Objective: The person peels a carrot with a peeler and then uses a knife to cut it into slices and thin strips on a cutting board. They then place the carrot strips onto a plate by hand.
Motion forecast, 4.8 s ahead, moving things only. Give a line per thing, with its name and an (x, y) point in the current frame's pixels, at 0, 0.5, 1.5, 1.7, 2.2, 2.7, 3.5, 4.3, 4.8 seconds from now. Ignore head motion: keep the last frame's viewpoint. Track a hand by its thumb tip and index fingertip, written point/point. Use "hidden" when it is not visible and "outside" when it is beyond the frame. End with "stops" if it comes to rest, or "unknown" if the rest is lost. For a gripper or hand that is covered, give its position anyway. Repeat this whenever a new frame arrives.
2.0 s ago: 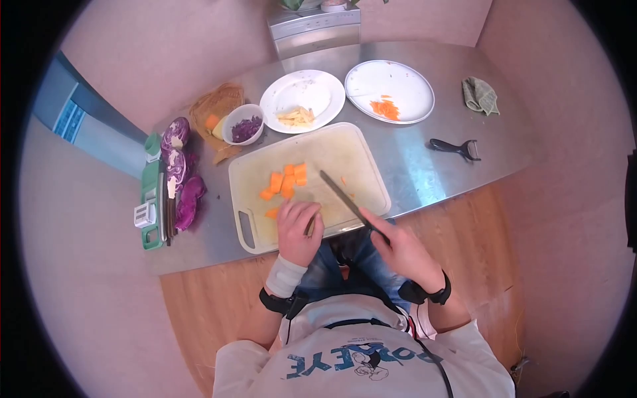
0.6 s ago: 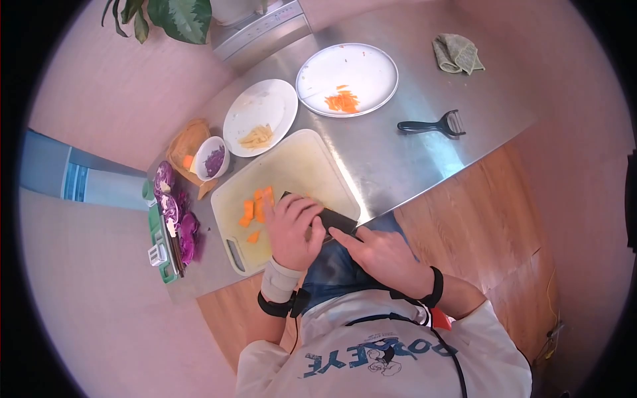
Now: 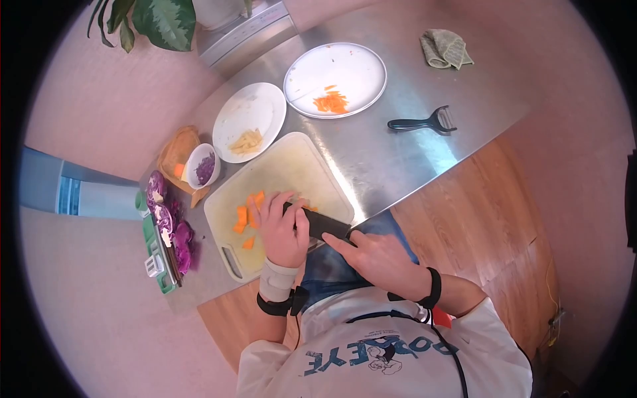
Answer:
black-handled kitchen knife: (331, 228) (316, 228) (311, 249) (322, 237) (307, 244) (312, 244) (309, 243) stops
orange carrot slice: (248, 244) (249, 243) (251, 241) (251, 240) (274, 239) (284, 236) (286, 236) (294, 231) (299, 238)
left hand: (302, 212)/(304, 205) (256, 229)/(247, 210) (248, 252)/(242, 248) (249, 250)/(243, 246) (272, 252)/(268, 247) (282, 242)/(277, 233) (284, 240)/(277, 235) (291, 241)/(289, 235) (294, 242)/(292, 236)
right hand: (355, 255)/(329, 233) (341, 253)/(327, 227) (338, 275)/(324, 251) (340, 265)/(330, 240) (334, 271)/(319, 247) (335, 270)/(325, 248) (335, 269)/(323, 246) (335, 271)/(321, 250) (332, 275)/(319, 251)

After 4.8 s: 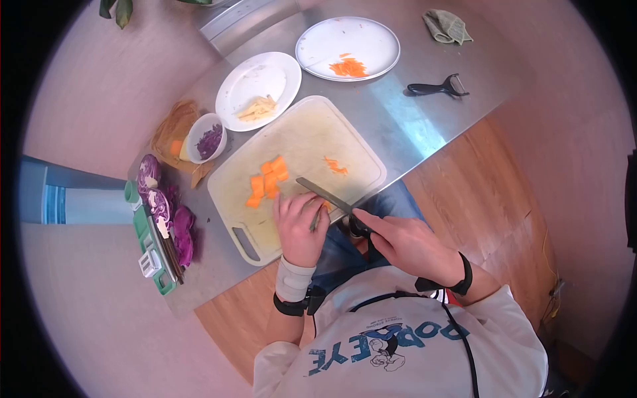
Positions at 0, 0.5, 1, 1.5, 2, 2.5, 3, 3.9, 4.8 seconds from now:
black-handled kitchen knife: (344, 207) (344, 205) (344, 205) (336, 202) (337, 197) (341, 206) (341, 206) (334, 200) (343, 205)
right hand: (375, 236)/(359, 211) (374, 237)/(358, 209) (375, 238)/(358, 209) (364, 234)/(349, 206) (363, 227)/(350, 198) (367, 236)/(354, 210) (368, 237)/(355, 211) (360, 230)/(348, 206) (369, 235)/(356, 209)

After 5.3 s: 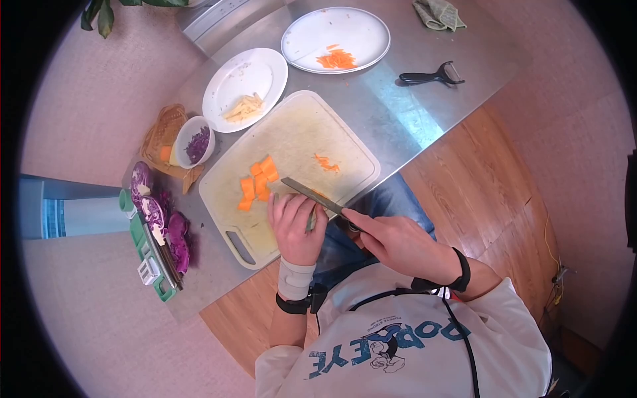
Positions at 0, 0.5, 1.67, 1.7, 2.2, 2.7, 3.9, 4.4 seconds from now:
black-handled kitchen knife: (333, 207) (329, 204) (335, 199) (335, 198) (333, 207) (330, 206) (333, 191) (331, 191)
right hand: (363, 237)/(348, 211) (357, 236)/(342, 209) (364, 226)/(347, 200) (366, 224)/(347, 199) (362, 237)/(348, 211) (359, 238)/(344, 211) (361, 222)/(348, 196) (362, 222)/(344, 199)

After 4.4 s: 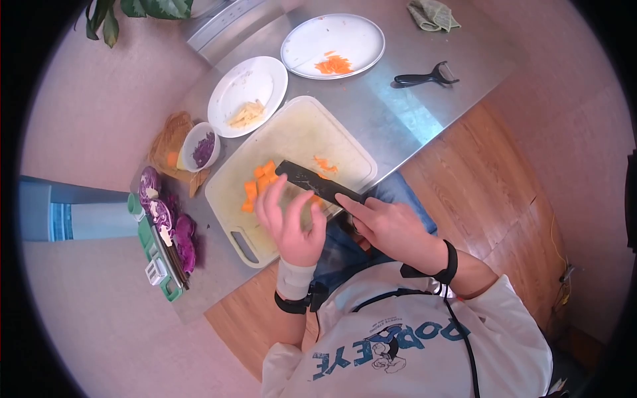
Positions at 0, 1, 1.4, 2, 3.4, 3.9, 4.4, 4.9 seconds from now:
black-handled kitchen knife: (328, 190) (335, 189) (335, 186) (331, 197) (339, 195) (339, 200) (339, 202) (338, 206)
orange carrot slice: (317, 200) (316, 199) (316, 199) (313, 198) (304, 186) (308, 190) (320, 203) hidden
left hand: (310, 204)/(307, 194) (313, 187)/(311, 163) (311, 206)/(305, 197) (312, 206)/(310, 196) (303, 193)/(298, 185) (314, 199)/(307, 192) (322, 206)/(317, 201) (322, 206)/(318, 200)
right hand: (359, 220)/(341, 198) (368, 223)/(350, 195) (362, 220)/(348, 190) (364, 228)/(345, 202) (372, 226)/(355, 199) (370, 230)/(356, 203) (370, 233)/(355, 208) (368, 236)/(352, 210)

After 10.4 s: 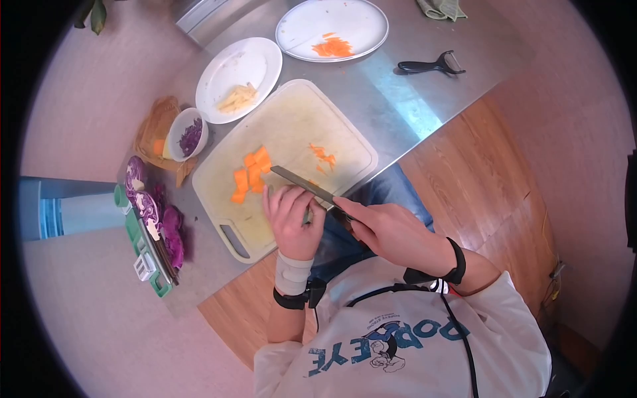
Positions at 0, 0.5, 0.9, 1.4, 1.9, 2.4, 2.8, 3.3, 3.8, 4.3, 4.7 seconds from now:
black-handled kitchen knife: (325, 196) (324, 194) (337, 183) (334, 189) (331, 199) (330, 199) (328, 192) (341, 176) (334, 197) stops
right hand: (357, 226)/(342, 200) (353, 222)/(338, 198) (365, 210)/(348, 184) (364, 219)/(348, 192) (364, 229)/(346, 203) (359, 227)/(344, 202) (358, 222)/(344, 197) (370, 200)/(352, 178) (366, 223)/(348, 198) unknown

